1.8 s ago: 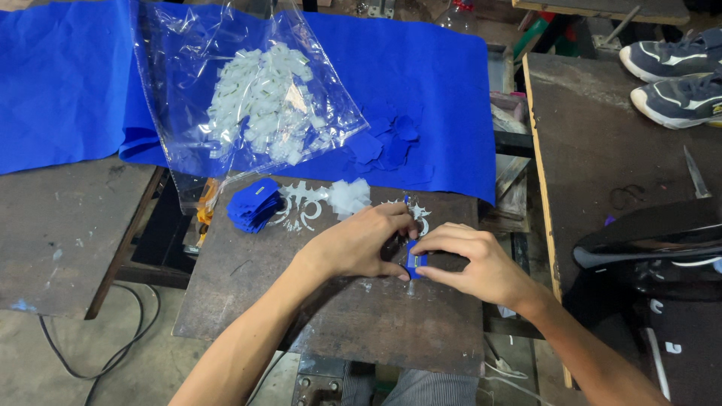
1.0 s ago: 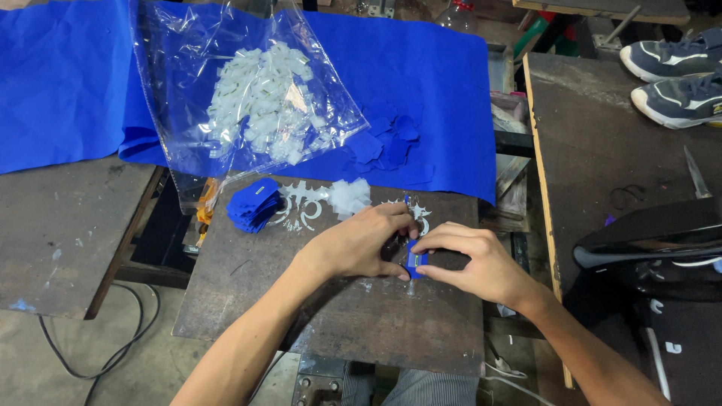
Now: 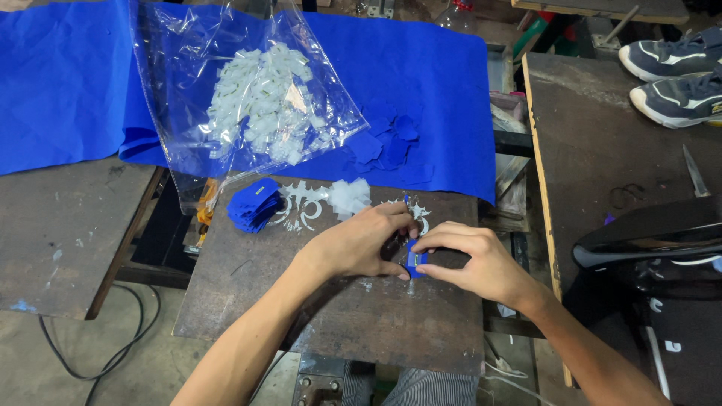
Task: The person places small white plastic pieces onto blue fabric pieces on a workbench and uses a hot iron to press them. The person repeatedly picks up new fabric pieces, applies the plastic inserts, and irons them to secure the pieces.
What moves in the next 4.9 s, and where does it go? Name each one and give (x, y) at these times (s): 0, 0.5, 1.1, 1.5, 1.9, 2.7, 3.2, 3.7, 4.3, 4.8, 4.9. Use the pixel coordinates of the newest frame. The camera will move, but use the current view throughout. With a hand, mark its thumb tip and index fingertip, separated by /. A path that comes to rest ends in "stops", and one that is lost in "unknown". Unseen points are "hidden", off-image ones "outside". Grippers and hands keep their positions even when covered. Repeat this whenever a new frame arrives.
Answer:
black and chrome clothes iron: (660, 250) (660, 250) (660, 250) (662, 239) (580, 242) (522, 270) stops
right hand: (418, 265)/(410, 252) (423, 268)/(416, 248) outside outside/(721, 263) (598, 233)/(619, 199) (506, 268)/(498, 241) (497, 269)/(490, 242) stops

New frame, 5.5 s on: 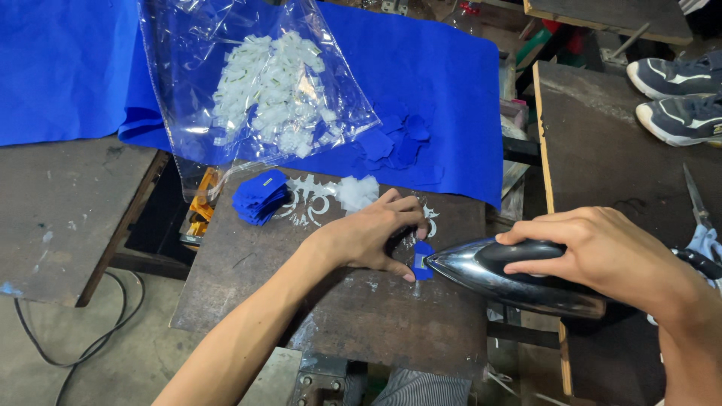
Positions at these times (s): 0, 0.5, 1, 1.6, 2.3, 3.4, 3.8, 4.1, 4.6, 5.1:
black and chrome clothes iron: (522, 275) (519, 277) (518, 276) (519, 273) (519, 276) (519, 277) (554, 265) (682, 251) (682, 271) (667, 267)
left hand: (412, 286)/(419, 243) (412, 284)/(420, 242) (412, 286)/(420, 242) (412, 286)/(418, 242) (412, 285)/(419, 243) (412, 286)/(420, 243) (416, 286)/(424, 242) (425, 290)/(431, 245) stops
right hand: (512, 271)/(505, 245) (510, 274)/(503, 246) (510, 274)/(503, 246) (509, 270)/(503, 243) (509, 272)/(501, 243) (507, 272)/(502, 246) (565, 266)/(565, 234) outside outside/(716, 314) outside

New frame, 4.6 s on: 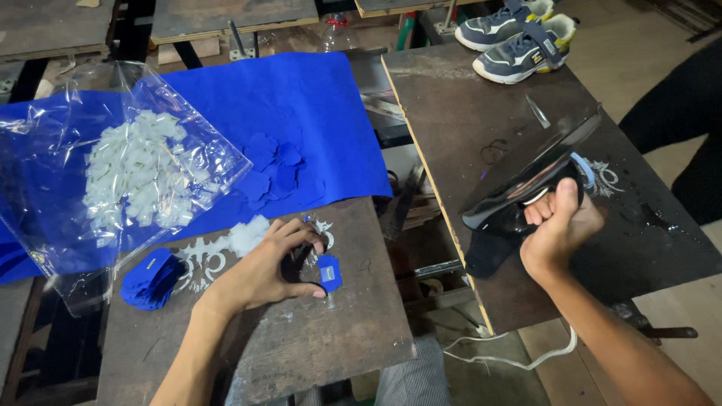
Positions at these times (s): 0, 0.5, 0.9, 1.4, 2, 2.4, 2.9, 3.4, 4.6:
black and chrome clothes iron: (532, 189) (496, 200) stops
small blue fabric piece: (328, 273) (328, 273) (328, 273) (329, 274) (327, 268) (321, 236) (318, 241) (316, 242) (324, 240)
small translucent white plastic label: (327, 273) (327, 273) (327, 273) (330, 273) (330, 266) (320, 235) (320, 239) (316, 239) (308, 230)
left hand: (328, 299)/(321, 258) (323, 300)/(317, 260) (317, 300)/(310, 260) (309, 303)/(299, 243) (311, 300)/(295, 248) (307, 248)/(299, 218) (306, 247)/(311, 226) (302, 244)/(309, 235) (290, 236)/(294, 226)
right hand: (567, 180)/(556, 217) (613, 192)/(609, 183) (357, 252)/(346, 245) (317, 264)/(310, 269) (315, 255)/(316, 255) (323, 233)/(318, 210) (322, 238)/(316, 211) (320, 239)/(314, 213) (324, 239)/(324, 222)

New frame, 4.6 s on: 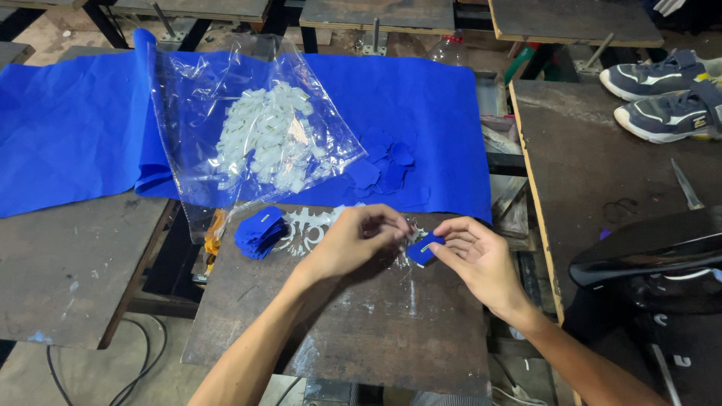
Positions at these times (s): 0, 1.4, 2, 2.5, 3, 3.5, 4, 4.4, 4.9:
small blue fabric piece: (425, 248) (292, 218) (257, 220) stops
small blue fabric piece: hidden hidden hidden hidden (412, 206) (432, 244) (416, 259) (407, 284) (405, 282)
left hand: (402, 235)/(408, 226) (298, 230)/(298, 201) (264, 214)/(260, 205) (395, 198)/(386, 186) (411, 215)/(407, 202) (411, 222)/(416, 209) (412, 251)/(411, 213) (406, 272)/(413, 232) (397, 234)/(393, 223)
right hand: (431, 248)/(435, 231) (431, 250)/(436, 240) (430, 252)/(433, 247) (431, 252)/(432, 251) (438, 247)/(437, 233) (439, 247)/(438, 247) (411, 294)/(415, 259) (410, 284)/(412, 265) (406, 293)/(402, 276)

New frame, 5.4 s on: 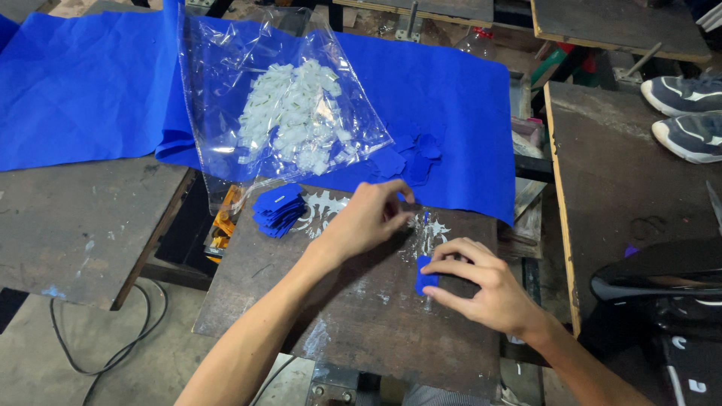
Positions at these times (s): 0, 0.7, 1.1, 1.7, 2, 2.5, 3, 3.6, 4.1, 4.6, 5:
small translucent white plastic label: hidden hidden hidden hidden hidden hidden hidden (380, 180) (449, 248) stops
left hand: (413, 213)/(411, 206) (320, 143)/(328, 127) (319, 154)/(308, 159) (298, 144)/(307, 149) (298, 141)/(304, 144) (305, 147)/(305, 157) (312, 149)/(313, 151) (366, 182)/(374, 179) (446, 245)/(450, 244) (451, 256)/(460, 240) (444, 252)/(453, 241)
right hand: (424, 289)/(423, 272) (437, 279)/(431, 263) (440, 277)/(434, 262) (440, 276)/(433, 262) (439, 277)/(431, 262) (440, 277)/(432, 263) (442, 268)/(436, 259) (450, 262)/(441, 251) (457, 257)/(456, 237) (459, 252)/(456, 235) (458, 251)/(462, 229)

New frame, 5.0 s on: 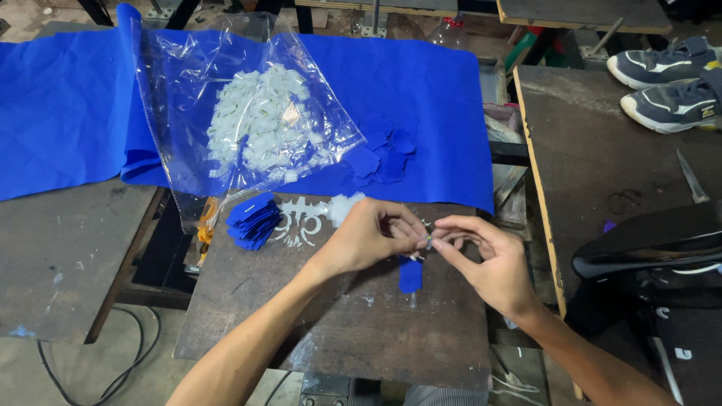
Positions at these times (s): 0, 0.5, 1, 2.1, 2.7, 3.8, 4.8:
small translucent white plastic label: (429, 241) (426, 242) (427, 241) (411, 271) stops
left hand: (420, 247)/(428, 235) (412, 246)/(423, 235) (417, 249)/(424, 235) (399, 282)/(404, 255) stops
right hand: (434, 244)/(436, 222) (420, 253)/(426, 241) (427, 249)/(428, 244) (414, 281)/(413, 274) (414, 279)/(411, 270) stops

